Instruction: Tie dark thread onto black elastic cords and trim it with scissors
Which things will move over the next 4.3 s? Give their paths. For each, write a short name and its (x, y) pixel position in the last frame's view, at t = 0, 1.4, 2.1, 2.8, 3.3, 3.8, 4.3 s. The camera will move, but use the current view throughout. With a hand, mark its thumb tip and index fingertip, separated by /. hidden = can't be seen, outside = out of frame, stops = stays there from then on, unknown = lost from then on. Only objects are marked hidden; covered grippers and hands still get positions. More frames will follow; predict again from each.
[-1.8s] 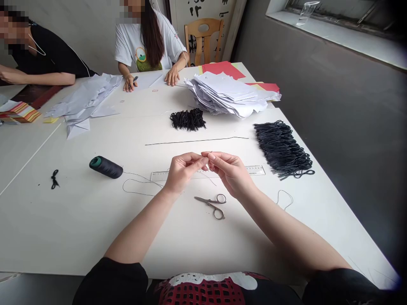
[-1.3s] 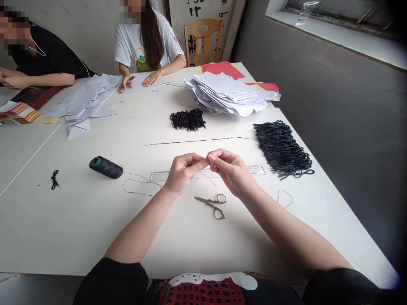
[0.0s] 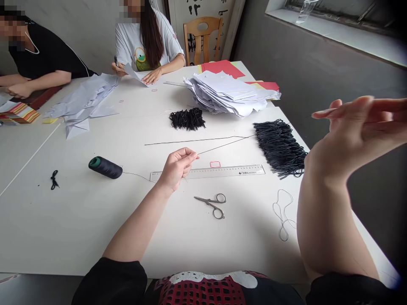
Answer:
small metal scissors: (213, 203) (213, 203) (213, 203) (213, 203) (209, 211) (204, 195) (203, 195)
thin black elastic cord: (245, 138) (209, 170) (216, 156) (220, 167) stops
left hand: (200, 154)/(195, 160) (211, 173)/(209, 171) (196, 175)/(192, 178) (193, 176)/(188, 178) (195, 177)/(190, 179) stops

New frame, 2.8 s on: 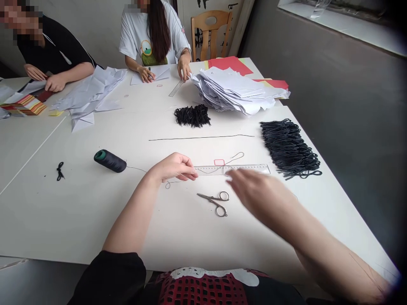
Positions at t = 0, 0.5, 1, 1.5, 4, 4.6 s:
small metal scissors: (216, 202) (212, 208) (207, 192) (207, 192) (222, 203) (222, 203)
spool of dark thread: (110, 161) (110, 161) (110, 161) (110, 161) (104, 178) (76, 173)
strand of dark thread: (139, 169) (139, 170) (139, 170) (139, 170) (208, 183) (204, 216)
left hand: (197, 172)/(192, 174) (200, 174)/(194, 175) (200, 175)/(196, 176) (200, 177)/(196, 176) (90, 169)/(96, 167) (71, 164)/(71, 168)
right hand: (235, 179)/(231, 179) (229, 211)/(216, 207) (206, 201)/(212, 199) (206, 199)/(213, 201) unknown

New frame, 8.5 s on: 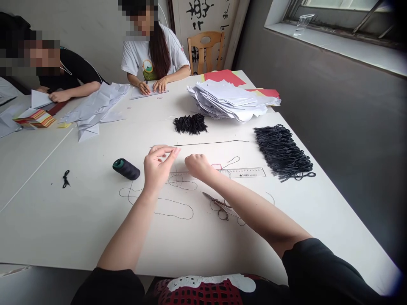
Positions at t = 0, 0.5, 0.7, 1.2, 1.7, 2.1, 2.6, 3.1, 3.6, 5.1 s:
thin black elastic cord: (223, 166) (207, 163) (203, 158) (202, 164) (205, 163) (205, 164) (205, 164) (206, 159) (226, 137) (212, 165)
strand of dark thread: (167, 200) (154, 197) (153, 196) (152, 196) (151, 196) (151, 196) (150, 196) (150, 196) (145, 197) (170, 202)
left hand: (179, 149)/(178, 152) (201, 148)/(203, 151) (202, 151)/(203, 156) (201, 152)/(203, 159) (205, 154)/(208, 157) (206, 155)/(209, 161) (206, 157)/(207, 164) (206, 157)/(207, 162) (194, 151)/(192, 157) (212, 170)/(210, 159)
right hand: (187, 169)/(188, 166) (201, 152)/(206, 155) (201, 154)/(204, 155) (200, 153)/(201, 156) (204, 151)/(202, 156) (204, 151)/(201, 156) (203, 154)/(198, 156) (205, 151)/(210, 157) (282, 110)/(287, 116) (217, 158)/(215, 164)

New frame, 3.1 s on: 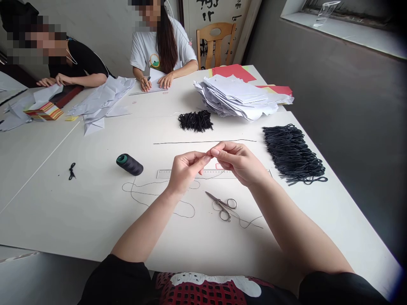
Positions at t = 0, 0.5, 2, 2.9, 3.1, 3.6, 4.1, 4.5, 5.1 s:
small metal scissors: (222, 205) (222, 205) (222, 205) (222, 205) (222, 205) (222, 205) (226, 198) (242, 193) (264, 198)
thin black elastic cord: (211, 158) (233, 136) (217, 164) (231, 150) (231, 171) stops
strand of dark thread: (152, 194) (147, 194) (172, 200) stops
left hand: (211, 156)/(212, 162) (198, 150)/(196, 155) (217, 170)/(215, 159) (207, 169)/(202, 173) stops
right hand: (210, 151)/(215, 157) (298, 108)/(303, 115) (223, 158)/(220, 164) (248, 139)/(246, 142) (250, 159)/(248, 155) (236, 207)/(230, 206) (230, 197)/(227, 197) (238, 192)/(232, 188) (267, 187)/(253, 197)

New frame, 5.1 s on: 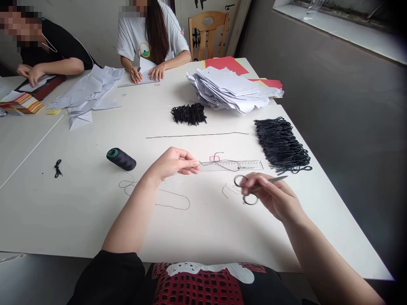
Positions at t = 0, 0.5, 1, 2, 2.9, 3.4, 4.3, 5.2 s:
small metal scissors: (256, 186) (323, 192) (225, 265) (207, 193) (210, 203) (213, 208) stops
thin black elastic cord: (222, 164) (222, 164) (222, 164) (219, 164) (219, 164) (219, 164) (201, 165) (210, 165)
left hand: (202, 163)/(197, 168) (202, 159)/(197, 164) (202, 161)/(198, 166) (203, 164)/(201, 170) (202, 166)/(199, 170) (204, 169)/(203, 172) (200, 152)/(196, 163) (194, 141)/(196, 145)
right hand: (259, 176)/(245, 187) (327, 179)/(281, 182) (233, 278)/(209, 276) (208, 198)/(213, 205) (218, 209)/(216, 206) (218, 200)/(214, 197) (189, 167)/(189, 173) (221, 152)/(217, 155)

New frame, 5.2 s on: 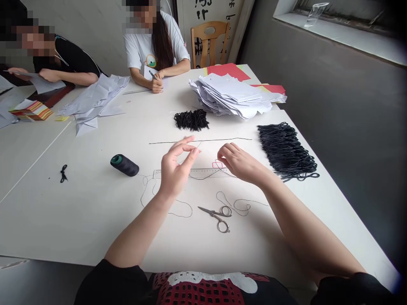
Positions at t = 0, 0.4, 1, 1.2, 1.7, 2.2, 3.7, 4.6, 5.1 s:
thin black elastic cord: (213, 171) (217, 163) (213, 160) (214, 160) (215, 162) (215, 163) (214, 163) (216, 165) (216, 167)
strand of dark thread: (175, 202) (158, 196) stops
left hand: (197, 148)/(199, 153) (212, 158)/(214, 166) (213, 158)/(214, 164) (213, 159)/(215, 165) (215, 161)/(214, 169) (215, 161)/(217, 167) (213, 161)/(214, 167) (217, 163)/(217, 170) (214, 164)/(214, 173)
right hand: (224, 158)/(220, 161) (222, 158)/(220, 164) (215, 155)/(210, 156) (214, 158)/(210, 158) (216, 158)/(214, 161) (216, 161)/(215, 164) (217, 160)/(209, 148) (218, 162)/(216, 168) (218, 165)/(217, 169)

